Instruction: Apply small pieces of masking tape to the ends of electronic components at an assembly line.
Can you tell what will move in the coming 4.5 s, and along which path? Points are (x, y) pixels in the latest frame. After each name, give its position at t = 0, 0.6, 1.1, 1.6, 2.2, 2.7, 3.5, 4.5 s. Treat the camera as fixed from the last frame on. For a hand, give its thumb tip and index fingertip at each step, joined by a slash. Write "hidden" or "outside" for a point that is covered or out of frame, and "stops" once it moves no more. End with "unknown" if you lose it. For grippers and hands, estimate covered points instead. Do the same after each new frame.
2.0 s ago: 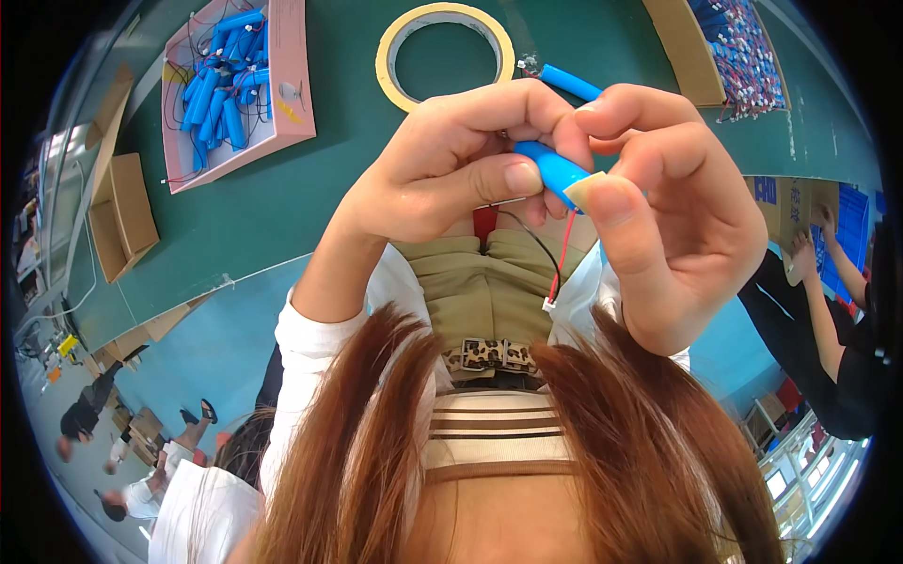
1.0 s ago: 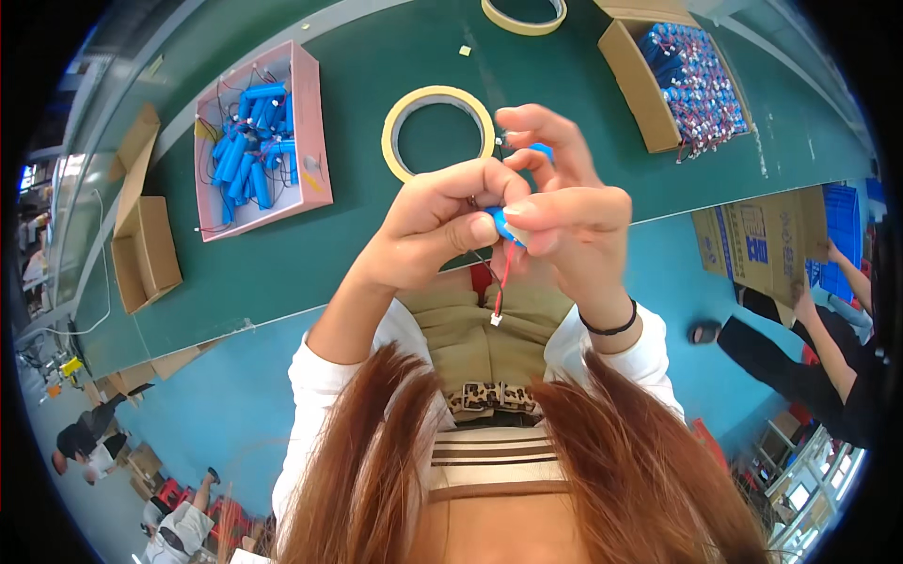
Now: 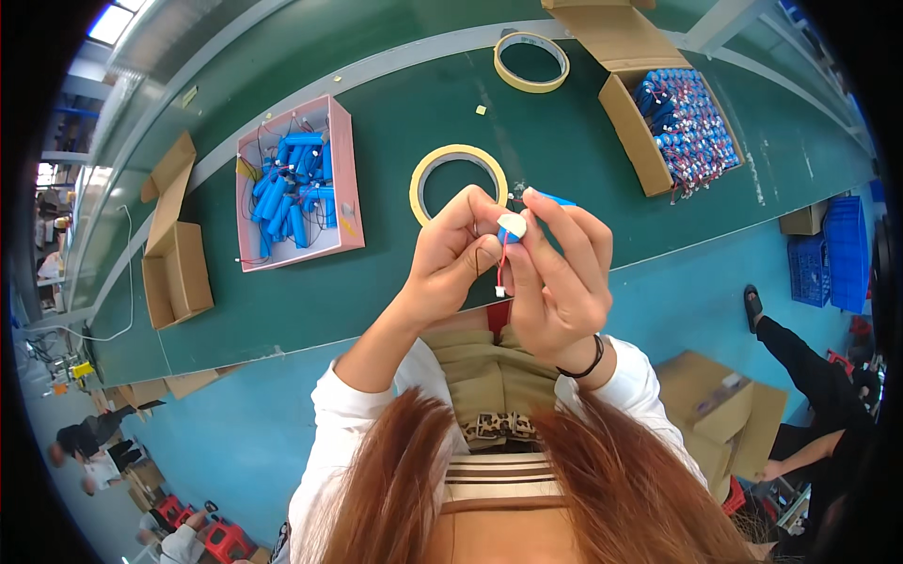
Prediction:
blue battery with wire leads: (508, 233) (506, 256) (508, 265) (519, 279) (502, 273) (481, 248) (446, 206) hidden
small piece of masking tape: (512, 224) (519, 228) (527, 248) (535, 269) hidden hidden (480, 216) hidden
left hand: (496, 234)/(503, 224) (497, 242)/(524, 223) (499, 258)/(509, 256) (501, 275)/(511, 269) (505, 264)/(506, 264) (490, 272)/(505, 233) (453, 228)/(455, 229) (251, 197)/(242, 177)
right hand: (524, 242)/(525, 216) (514, 246)/(504, 213) (527, 265)/(526, 231) (525, 298)/(505, 270) (531, 266)/(509, 256) (499, 251)/(476, 267) (500, 232)/(491, 187) (443, 230)/(452, 203)

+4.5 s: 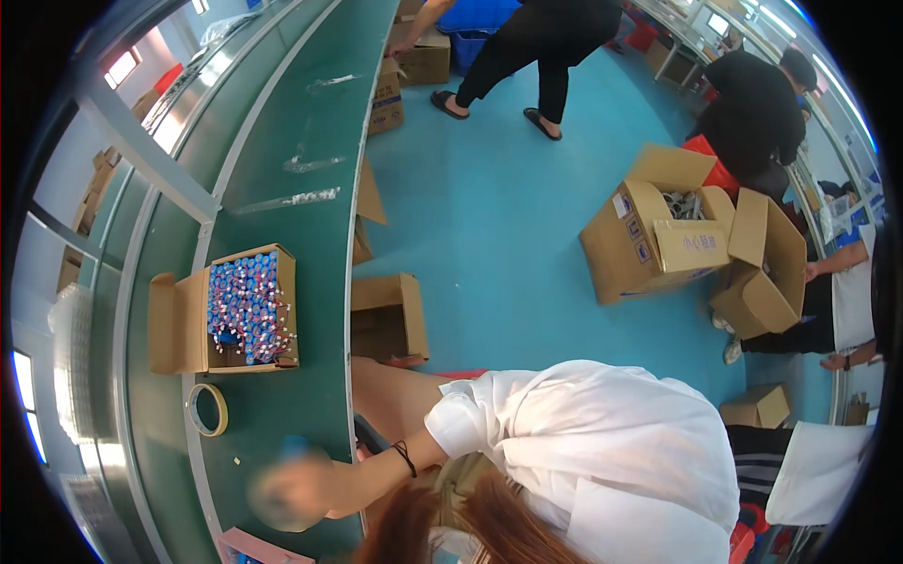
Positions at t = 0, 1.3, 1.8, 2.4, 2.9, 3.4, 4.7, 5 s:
roll of yellow masking tape: hidden (286, 498) (279, 497) (293, 529) (312, 560) (319, 560) outside outside
left hand: outside outside (290, 559)/(276, 552) (327, 521)/(312, 525) (363, 544)/(344, 553) (380, 548)/(355, 552) (375, 543)/(343, 555) (380, 545)/(348, 551)
right hand: (309, 516)/(290, 507) (315, 509)/(297, 495) (323, 486)/(299, 489) (316, 505)/(298, 513) (348, 540)/(323, 540) (362, 549)/(336, 552) stops

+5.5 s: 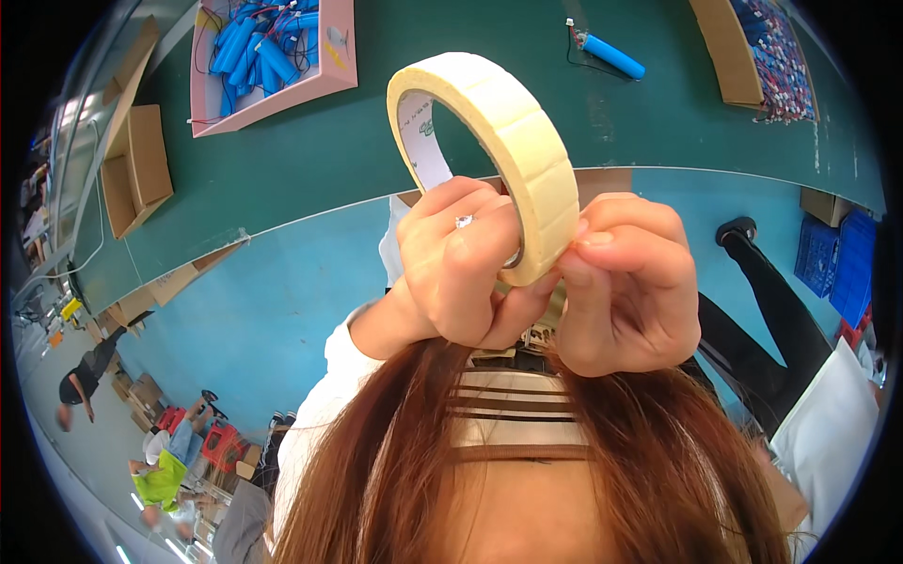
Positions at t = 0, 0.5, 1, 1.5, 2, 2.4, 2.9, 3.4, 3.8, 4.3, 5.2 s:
roll of yellow masking tape: (483, 169) (482, 175) (472, 175) (467, 179) (460, 176) (465, 179) (473, 177) (484, 169) (492, 166) (510, 161) (495, 144)
small piece of masking tape: hidden hidden hidden hidden hidden hidden hidden (571, 232) (573, 230) (582, 217) (585, 190)
left hand: (540, 251)/(533, 209) (540, 252)/(526, 211) (538, 238)/(525, 202) (536, 247)/(513, 206) (534, 240)/(514, 206) (572, 264)/(524, 215) (536, 241)/(534, 199) (550, 232)/(527, 202) (552, 236)/(529, 195) (554, 250)/(542, 198) (542, 208)/(543, 163)
right hand: (549, 241)/(583, 233) (548, 234)/(588, 238) (543, 233)/(581, 235) (533, 238)/(568, 242) (536, 229)/(571, 237) (540, 230)/(578, 241) (557, 232)/(575, 230) (582, 212)/(583, 220) (580, 226)/(585, 219) (575, 226)/(634, 214) (589, 183)/(600, 185)

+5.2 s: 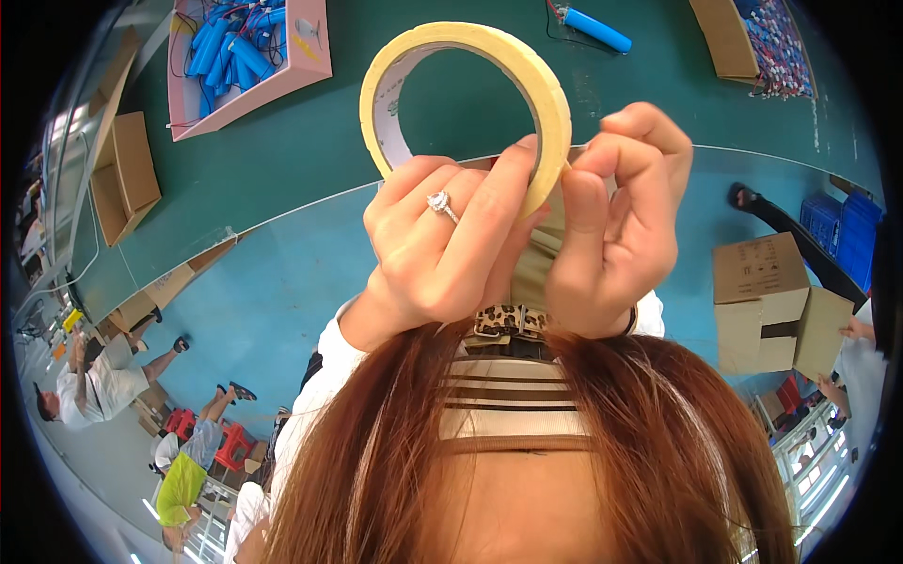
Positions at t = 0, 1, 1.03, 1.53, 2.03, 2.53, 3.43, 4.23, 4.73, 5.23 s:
blue battery with wire leads: (597, 30) (597, 30) (597, 30) (594, 39) (542, 85) (513, 125) (508, 115) (512, 115) stops
roll of yellow masking tape: (464, 120) (412, 14) stops
small piece of masking tape: (567, 165) (660, 2) outside outside (631, 97) (583, 146) (538, 133) (527, 122) (532, 129) (541, 139)
left hand: (525, 187)/(521, 139) (439, 77)/(439, 39) (440, 79)/(440, 39) (536, 117)/(527, 66) (534, 83)/(553, 73) (481, 101)/(534, 121) (474, 88)/(519, 117) (481, 93)/(523, 108) (474, 83)/(521, 101) (476, 80)/(523, 102)
right hand: (572, 158)/(584, 160) (632, 41)/(684, 19) (625, 39)/(683, 8) (599, 63)/(678, 12) (581, 124)/(647, 92) (595, 150)/(621, 136) (553, 138)/(571, 119) (544, 125)/(561, 107) (556, 130)/(569, 108) (566, 139)/(580, 117)

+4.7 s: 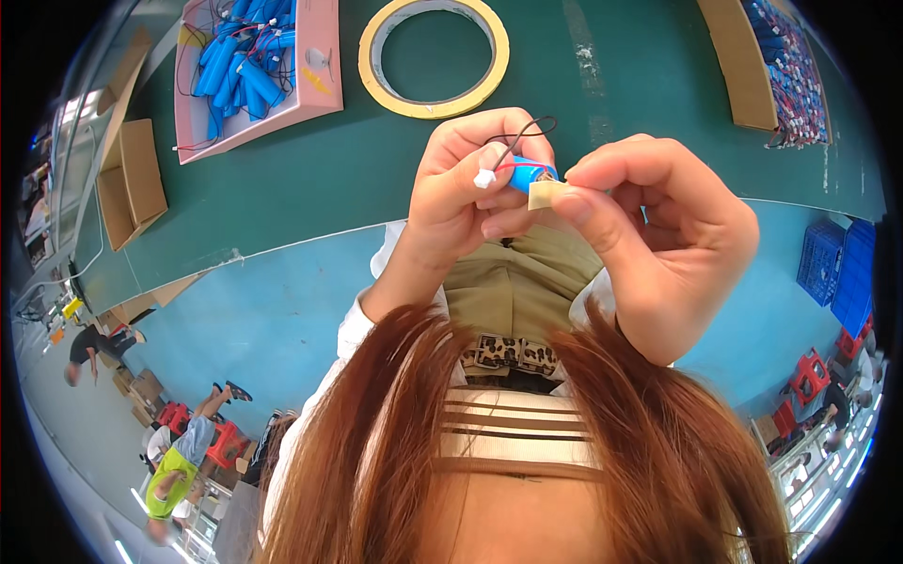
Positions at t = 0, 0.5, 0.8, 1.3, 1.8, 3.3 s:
blue battery with wire leads: (531, 173) (533, 176) (533, 174) (534, 174) (536, 173) (543, 192)
left hand: (492, 143)/(538, 158) (495, 140)/(540, 160) (494, 144)/(538, 162) (495, 142)/(537, 162) (498, 150)/(538, 164) (559, 167)/(577, 183)
right hand: (572, 195)/(587, 176) (581, 208)/(597, 189) (569, 199)/(584, 179) (569, 195)/(584, 180) (571, 188)/(586, 173) (617, 124)/(607, 136)

